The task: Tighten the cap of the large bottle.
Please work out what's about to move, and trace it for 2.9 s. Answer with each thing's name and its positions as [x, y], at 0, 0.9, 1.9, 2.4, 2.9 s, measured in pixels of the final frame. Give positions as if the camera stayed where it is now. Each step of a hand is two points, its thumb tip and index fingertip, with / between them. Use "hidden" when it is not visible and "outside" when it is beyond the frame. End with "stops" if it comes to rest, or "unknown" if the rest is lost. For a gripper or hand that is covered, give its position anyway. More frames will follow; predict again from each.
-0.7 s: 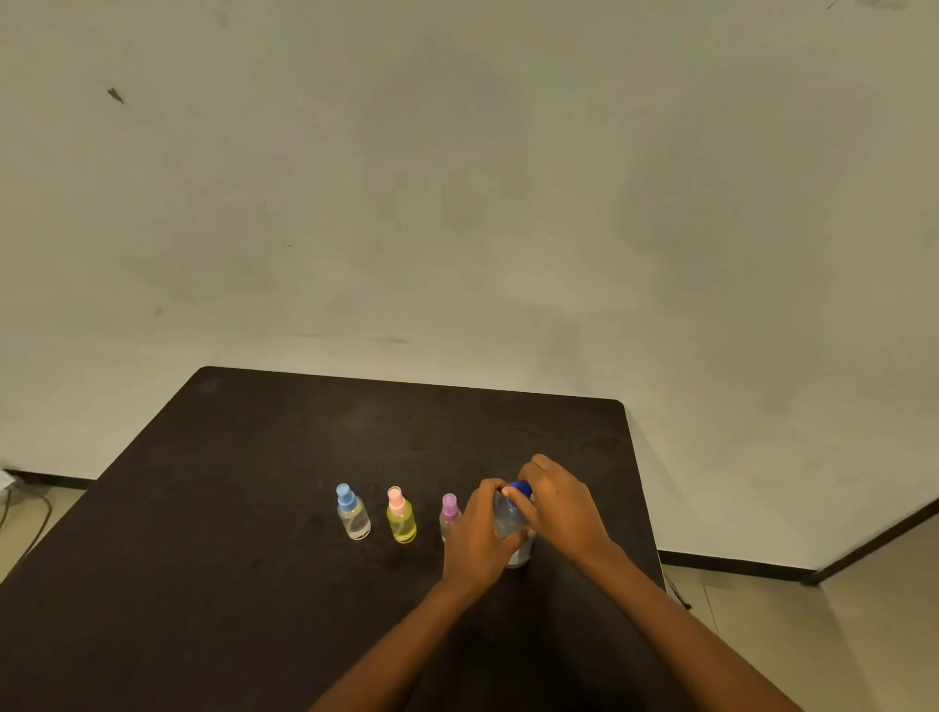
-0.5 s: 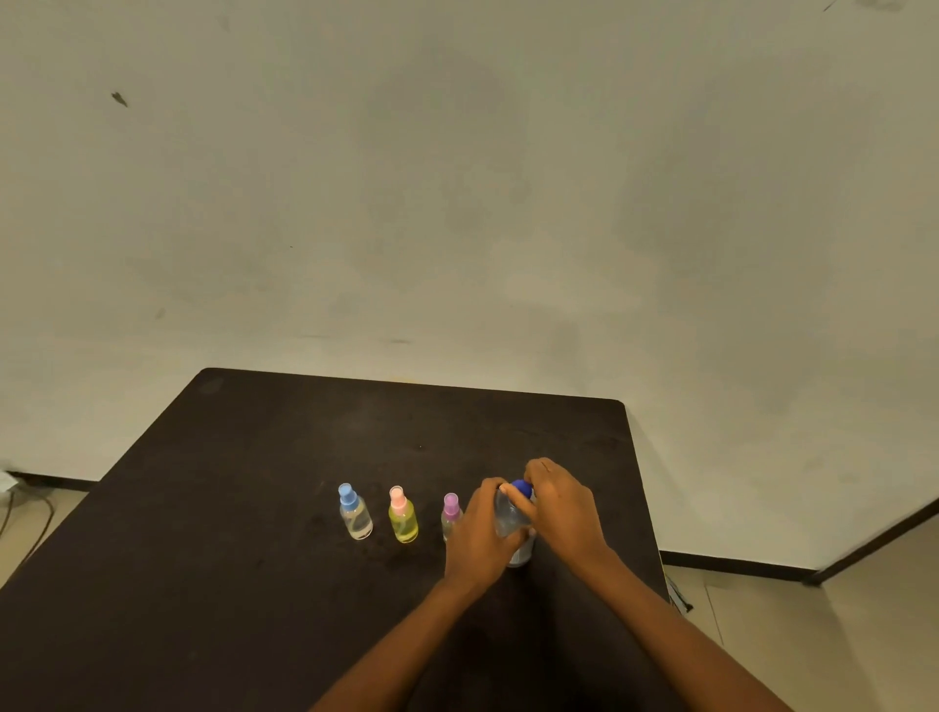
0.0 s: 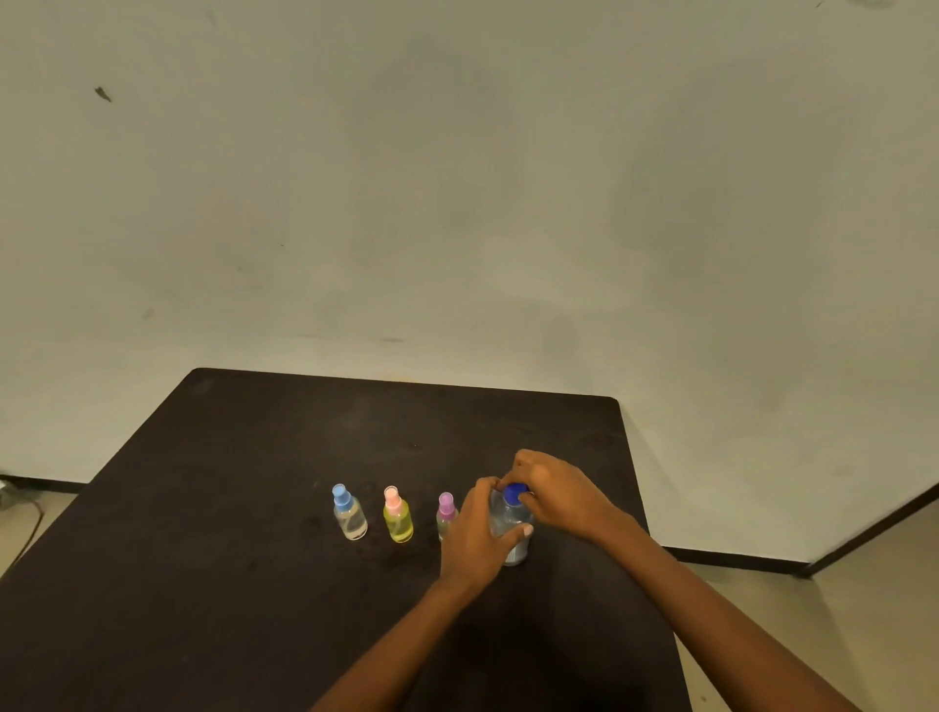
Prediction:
right hand: [511, 493]/[500, 475] [500, 492]/[510, 474] [500, 481]/[512, 467] stops

